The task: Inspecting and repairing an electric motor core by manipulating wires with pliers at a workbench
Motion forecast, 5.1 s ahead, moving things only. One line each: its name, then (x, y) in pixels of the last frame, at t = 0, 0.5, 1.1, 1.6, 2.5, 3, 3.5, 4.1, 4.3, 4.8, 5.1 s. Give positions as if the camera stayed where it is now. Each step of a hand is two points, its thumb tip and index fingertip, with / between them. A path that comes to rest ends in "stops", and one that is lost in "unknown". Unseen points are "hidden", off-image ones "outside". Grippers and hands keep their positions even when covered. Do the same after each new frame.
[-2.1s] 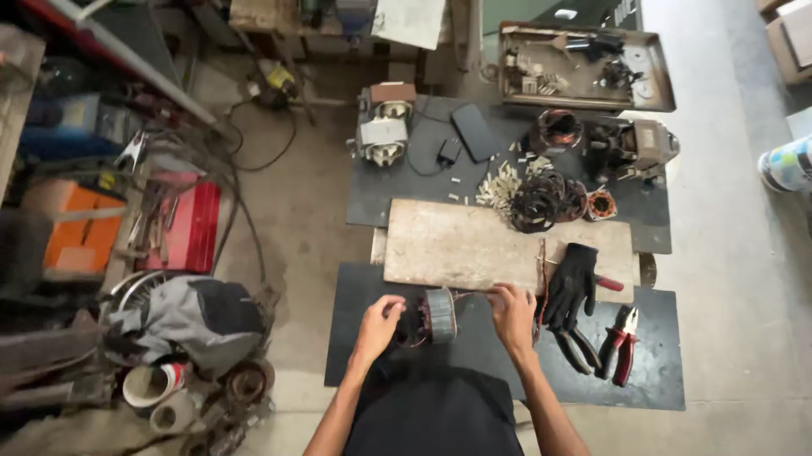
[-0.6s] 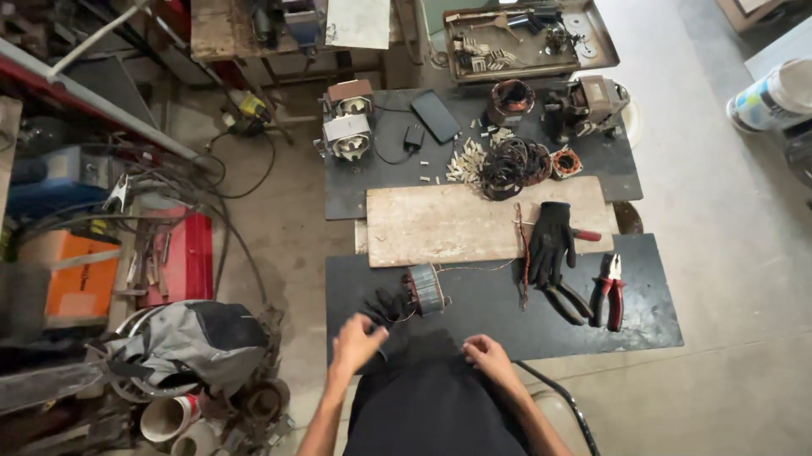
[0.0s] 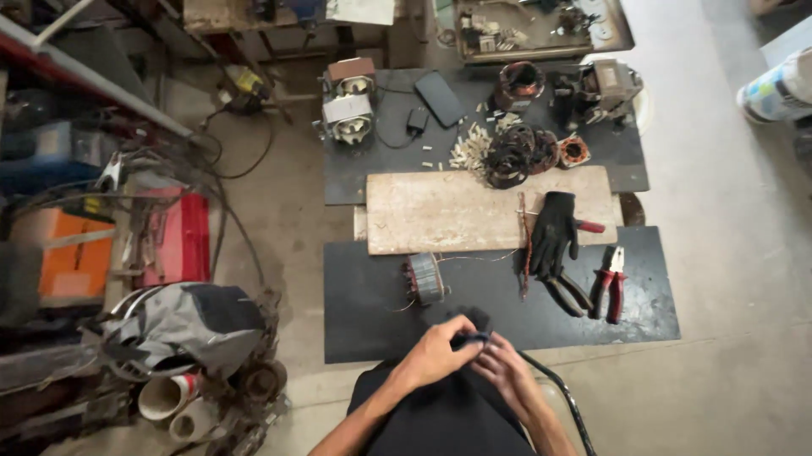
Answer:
grey motor stator core with copper windings: (425, 279) (424, 286) (423, 294) (432, 306) (434, 297) stops
black work glove: (471, 329) (411, 274) (428, 279) (427, 289) (440, 296) (432, 288) (409, 267) (531, 238) (531, 246) stops
thin stick wound with copper wire: (524, 246) (524, 246) (524, 246) (524, 246) (524, 246) (524, 246) (524, 246) (524, 246) (455, 215) (388, 247) (377, 344)
left hand: (479, 344)/(475, 340) (338, 296)/(322, 292) (338, 317)/(336, 311) (352, 296)/(352, 290) (407, 252)/(405, 247) (373, 271)/(374, 265) (374, 271)/(375, 265) (363, 272)/(365, 267) (366, 276)/(368, 270) (284, 319)/(278, 315) (283, 321)/(283, 317)
right hand: (493, 351)/(490, 334) (408, 289)/(444, 276) (430, 294)/(427, 281) (453, 297)/(410, 293) (478, 291)/(479, 286) (460, 280)/(462, 273) (408, 253)/(408, 250) (518, 249)/(543, 241) (445, 215)/(465, 209) (358, 255)/(341, 246) (348, 388)/(333, 386)

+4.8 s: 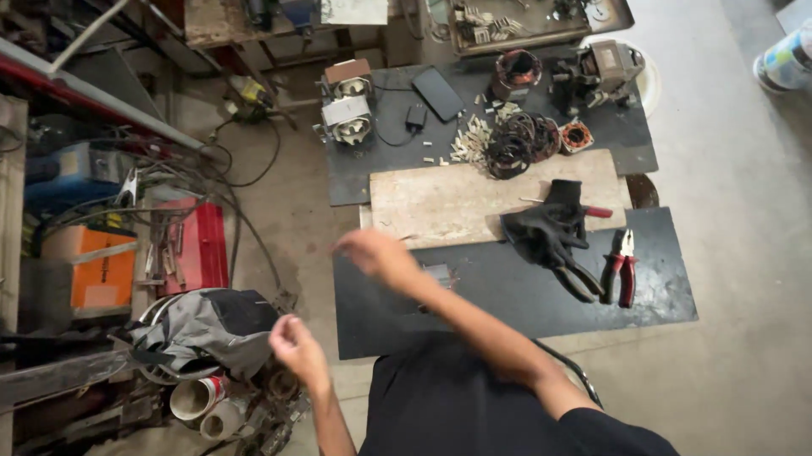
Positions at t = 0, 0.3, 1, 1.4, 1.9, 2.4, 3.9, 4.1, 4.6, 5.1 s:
thin stick wound with copper wire: (387, 246) (383, 335) (525, 301) (546, 309) (417, 323) (372, 318) (299, 349) (299, 359) (304, 370) (312, 379)
left hand: (293, 322)/(287, 318) (292, 324)/(292, 320) (393, 313)/(396, 313) (412, 316)/(419, 319) (352, 331)/(382, 326) (367, 317)/(374, 317) (323, 328)/(325, 324) (331, 330)/(333, 326) (355, 324)/(356, 320) (352, 329)/(355, 324)
right hand: (360, 256)/(342, 248) (355, 386)/(342, 384) (500, 331)/(497, 333) (492, 332)/(493, 339) (390, 351)/(391, 349) (456, 340)/(447, 330) (457, 317)/(457, 312) (458, 314)/(458, 311) (463, 326)/(467, 324) (443, 330)/(445, 326)

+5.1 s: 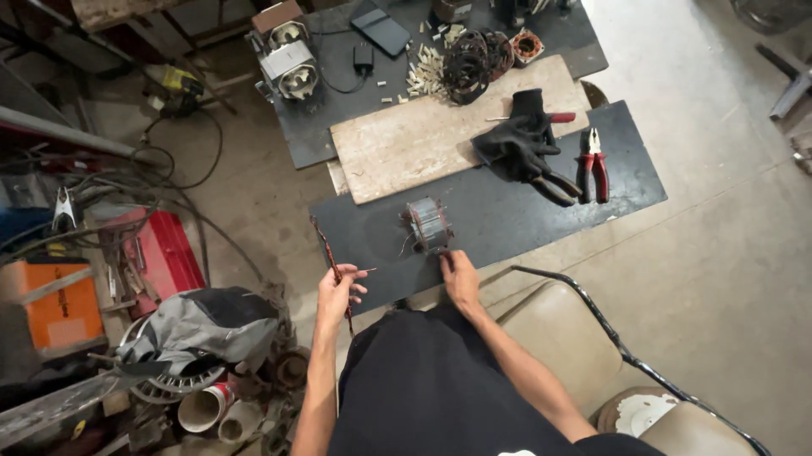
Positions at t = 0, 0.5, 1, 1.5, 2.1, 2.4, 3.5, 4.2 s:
thin stick wound with copper wire: (336, 274) (336, 274) (343, 273) (362, 278) (339, 261) (359, 264) (361, 251) (353, 224)
left hand: (353, 275)/(355, 270) (353, 276)/(355, 269) (359, 276)/(362, 269) (381, 271)/(384, 262) (362, 261)/(359, 260) (374, 253)/(371, 253) (374, 239)/(370, 236) (375, 241)/(369, 227)
right hand: (441, 257)/(442, 253) (461, 248)/(462, 246) (458, 234)/(457, 233) (463, 232)/(463, 229) (462, 223)/(462, 223) (474, 236)/(475, 236) (469, 211)/(467, 210) (478, 235)/(477, 235)

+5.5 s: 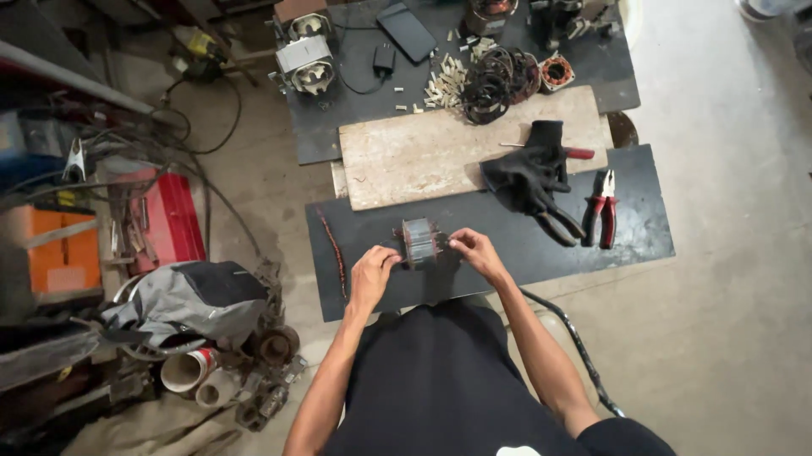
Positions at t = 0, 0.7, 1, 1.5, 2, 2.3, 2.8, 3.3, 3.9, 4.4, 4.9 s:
left hand: (399, 257)/(398, 258) (410, 254)/(414, 250) (410, 246)/(410, 245) (382, 257)/(384, 254) (374, 253)/(377, 251) (387, 255)/(389, 253) (379, 271)/(366, 255) (405, 275)/(406, 258) (395, 268)/(400, 261) (396, 276)/(399, 263) (393, 262)/(395, 261)
right hand: (449, 243)/(449, 237) (461, 247)/(469, 243) (449, 255)/(448, 250) (449, 244)/(447, 238) (450, 250)/(450, 243) (458, 249)/(456, 243) (445, 249)/(443, 246) (437, 255)/(434, 249) (439, 243)/(440, 242) (434, 246)/(431, 239) (454, 251)/(455, 248)

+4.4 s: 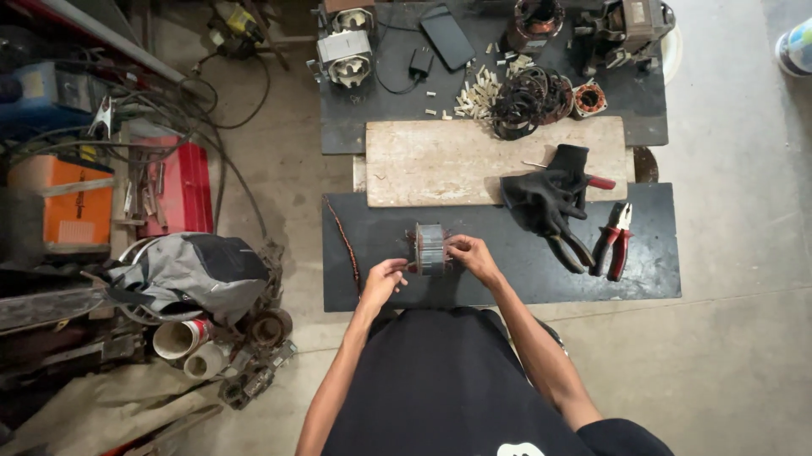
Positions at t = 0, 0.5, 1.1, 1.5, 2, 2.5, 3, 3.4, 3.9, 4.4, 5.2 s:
left hand: (401, 273)/(406, 261) (402, 259)/(404, 258) (418, 256)/(418, 250) (385, 250)/(384, 243) (400, 272)/(401, 259) (403, 270)/(405, 266) (405, 254)/(411, 252) (409, 256)/(416, 254) (394, 261)/(396, 251) (406, 272)/(409, 260) (407, 275)/(409, 260)
right hand: (443, 250)/(442, 242) (463, 258)/(465, 254) (450, 263)/(450, 259) (452, 277)/(455, 271) (451, 243)/(451, 238) (443, 251)/(441, 251) (455, 259)/(451, 249) (447, 265)/(450, 260) (469, 262)/(469, 258) (462, 256)/(462, 252) (450, 252)/(450, 247)

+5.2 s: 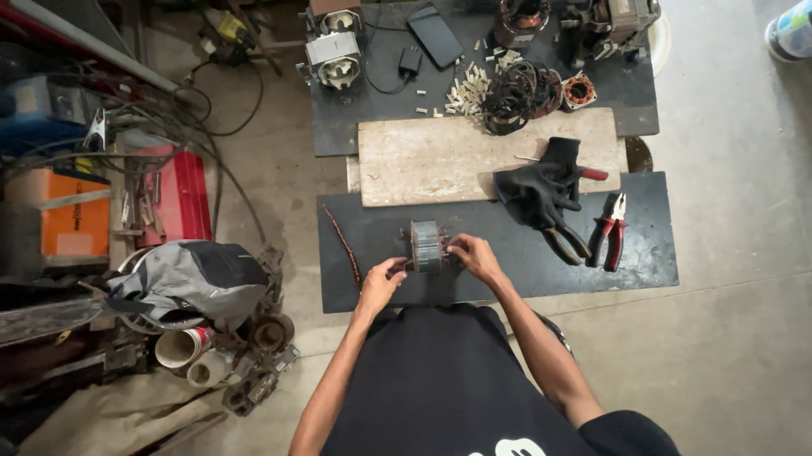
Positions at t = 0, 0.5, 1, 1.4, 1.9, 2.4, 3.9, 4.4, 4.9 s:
thin stick wound with copper wire: (346, 247) (346, 247) (352, 250) (362, 250) (367, 247) (372, 262) hidden hidden hidden
left hand: (405, 274)/(407, 259) (385, 260)/(386, 246) (353, 248)/(331, 240) (367, 253)/(361, 250) (366, 255)/(364, 249) (371, 263)/(378, 259) (369, 244)/(365, 235) (525, 316)/(515, 297) (548, 309)/(537, 307)
right hand: (447, 250)/(447, 245) (476, 243)/(477, 236) (454, 241)/(454, 230) (450, 248)/(449, 242) (493, 239)/(491, 237) (501, 244)/(501, 243) (665, 253)/(657, 242) unknown

